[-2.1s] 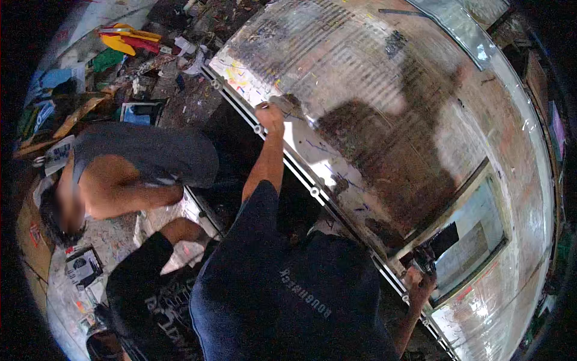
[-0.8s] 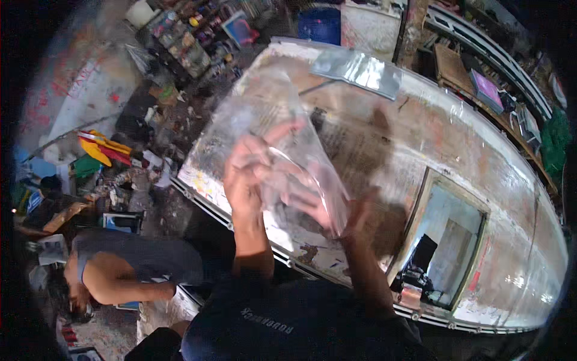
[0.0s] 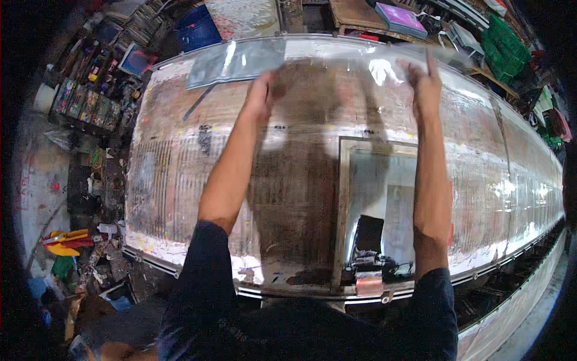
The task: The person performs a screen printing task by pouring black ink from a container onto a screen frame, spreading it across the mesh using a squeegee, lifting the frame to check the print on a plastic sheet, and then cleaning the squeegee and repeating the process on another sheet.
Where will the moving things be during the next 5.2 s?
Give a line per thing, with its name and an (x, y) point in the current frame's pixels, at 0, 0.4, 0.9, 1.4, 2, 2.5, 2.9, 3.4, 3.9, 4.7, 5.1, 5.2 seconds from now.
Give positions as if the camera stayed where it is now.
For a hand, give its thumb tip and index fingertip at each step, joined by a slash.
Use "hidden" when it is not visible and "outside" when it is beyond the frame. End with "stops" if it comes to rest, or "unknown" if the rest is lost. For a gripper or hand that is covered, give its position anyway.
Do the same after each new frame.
clear plastic sheet: (352, 72) (329, 96) (325, 85) (320, 74) (320, 74) (320, 74) (320, 74) (320, 74) (320, 74) (320, 74) hidden hidden
clear plastic sheet: hidden hidden hidden (255, 229) (214, 226) (196, 269) (265, 323) (275, 343) (273, 339) (271, 331) (265, 262) (252, 225)
left hand: (274, 72)/(282, 69) (277, 124)/(275, 127) (217, 253)/(207, 256) (213, 228)/(193, 231) (176, 234)/(182, 219) (145, 292)/(135, 263) (179, 328)/(175, 327) (177, 324)/(193, 329) (185, 321)/(197, 318) (189, 312)/(192, 305) (193, 239)/(200, 227) (174, 204)/(181, 193)
right hand: (413, 65)/(427, 51) (399, 76)/(399, 71) (373, 194)/(374, 190) (297, 274)/(297, 265) (257, 259)/(247, 262) (257, 307)/(257, 228) outside/(420, 349) outside outside outside (361, 286)/(388, 232) (316, 193)/(322, 158)

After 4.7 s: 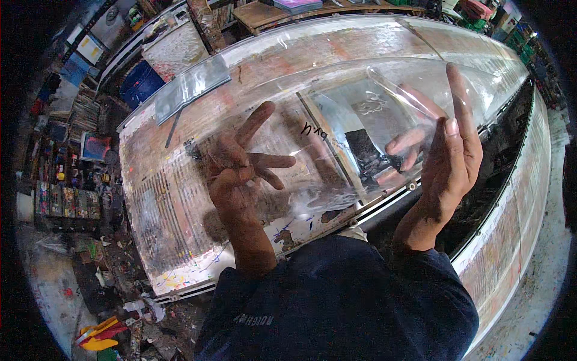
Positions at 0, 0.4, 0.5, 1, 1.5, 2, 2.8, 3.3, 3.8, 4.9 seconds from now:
wooden screen printing frame: (361, 135) (361, 135) (361, 135) (361, 135) (361, 135) (361, 135) (369, 133) (370, 131) (370, 129) (400, 109)
small reddish squeegee: (389, 180) (389, 180) (389, 180) (389, 180) (389, 180) (383, 183) (414, 151) (397, 159) (367, 162) (437, 122)
clear plastic sheet: (325, 143) (290, 155) (265, 146) (233, 200) hidden hidden hidden hidden hidden hidden
left hand: (245, 170)/(245, 168) (226, 141)/(227, 134) (200, 132)/(202, 128) (217, 225)/(214, 226) (221, 236)/(210, 239) (302, 170)/(296, 171) (312, 151)/(301, 151) (334, 155)/(324, 160) (339, 154)/(323, 153) (368, 124)/(355, 120)
right hand: (457, 113)/(446, 68) (346, 67)/(340, 49) (294, 62)/(288, 51) (237, 163)/(237, 163) (351, 182)/(351, 177) (392, 189)/(384, 178) (420, 152)/(420, 145) (405, 161)/(401, 152) (372, 163)/(365, 157) (443, 124)/(440, 125)

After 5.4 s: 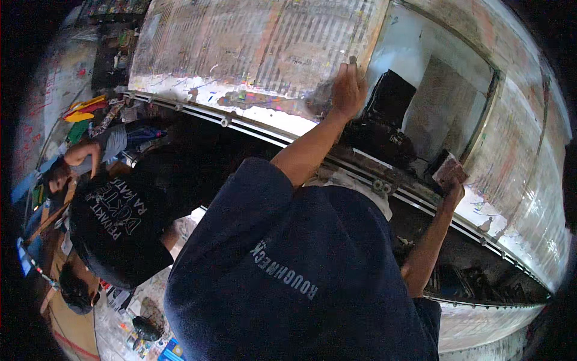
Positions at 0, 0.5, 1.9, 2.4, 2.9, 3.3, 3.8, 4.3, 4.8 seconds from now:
wooden screen printing frame: (419, 99) (418, 100) (483, 142) (478, 150) (480, 145) (479, 143) (491, 153) (515, 180) (506, 179)
small reddish squeegee: (448, 171) (397, 140) (500, 189) (486, 196) (462, 148) (451, 161) (480, 183) (521, 216) (506, 222)
left hand: (366, 81)/(354, 63) (366, 85)/(354, 74) (444, 114)/(437, 97) (434, 123)/(434, 110) (439, 125)/(428, 114) (439, 129)/(429, 115) (445, 132)/(441, 117) (498, 168)/(494, 157) (485, 168)/(487, 159)
right hand: (454, 177)/(453, 173) (411, 153)/(409, 138) (499, 195)/(498, 186) (489, 202)/(488, 198) (467, 159)/(466, 147) (459, 166)/(456, 154) (478, 194)/(483, 180) (526, 217)/(522, 212) (508, 225)/(507, 220)

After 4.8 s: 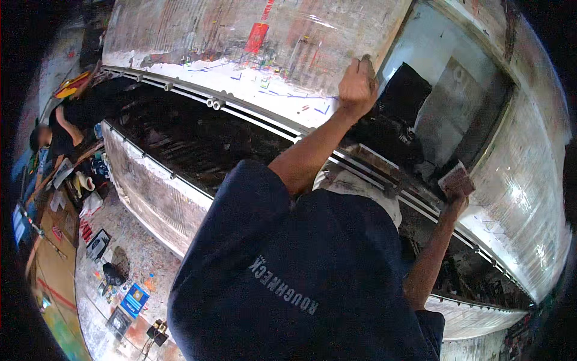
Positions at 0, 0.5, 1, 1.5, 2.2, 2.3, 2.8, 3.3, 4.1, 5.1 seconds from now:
wooden screen printing frame: (433, 104) (438, 100) (439, 98) (440, 102) (491, 157) (486, 157) (490, 157) (492, 158) (513, 183) (514, 197)
small reddish squeegee: (454, 180) (447, 179) (392, 115) (396, 126) (496, 211) (488, 210) (480, 208) (460, 168) (508, 220) (487, 221)
left hand: (374, 79)/(369, 64) (377, 88)/(366, 67) (376, 86)/(365, 69) (374, 84)/(368, 65) (458, 141)/(458, 125) (453, 142)/(453, 127) (445, 139)/(444, 122) (448, 141)/(448, 121) (484, 160)/(486, 148) (488, 181)/(489, 171)
right hand: (457, 185)/(459, 180) (445, 180)/(450, 173) (401, 123)/(401, 104) (412, 142)/(411, 124) (499, 217)/(498, 211) (491, 218)/(491, 214) (479, 204)/(482, 198) (469, 176)/(469, 162) (513, 226)/(508, 224) (492, 230)/(494, 224)

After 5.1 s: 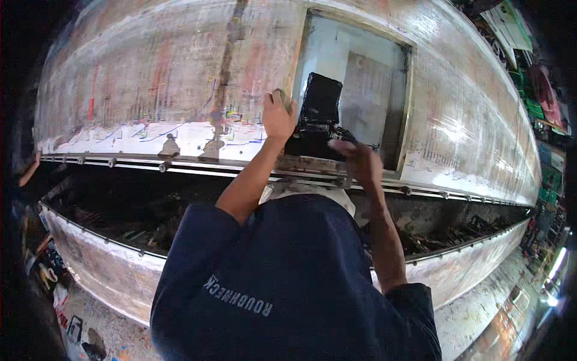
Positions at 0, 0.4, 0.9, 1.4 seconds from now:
small reddish squeegee: (343, 147) (313, 154) (315, 117) (322, 96)
right hand: (360, 152)/(359, 145) (322, 157)/(319, 147) (327, 126)/(319, 112) (331, 102)/(324, 93)

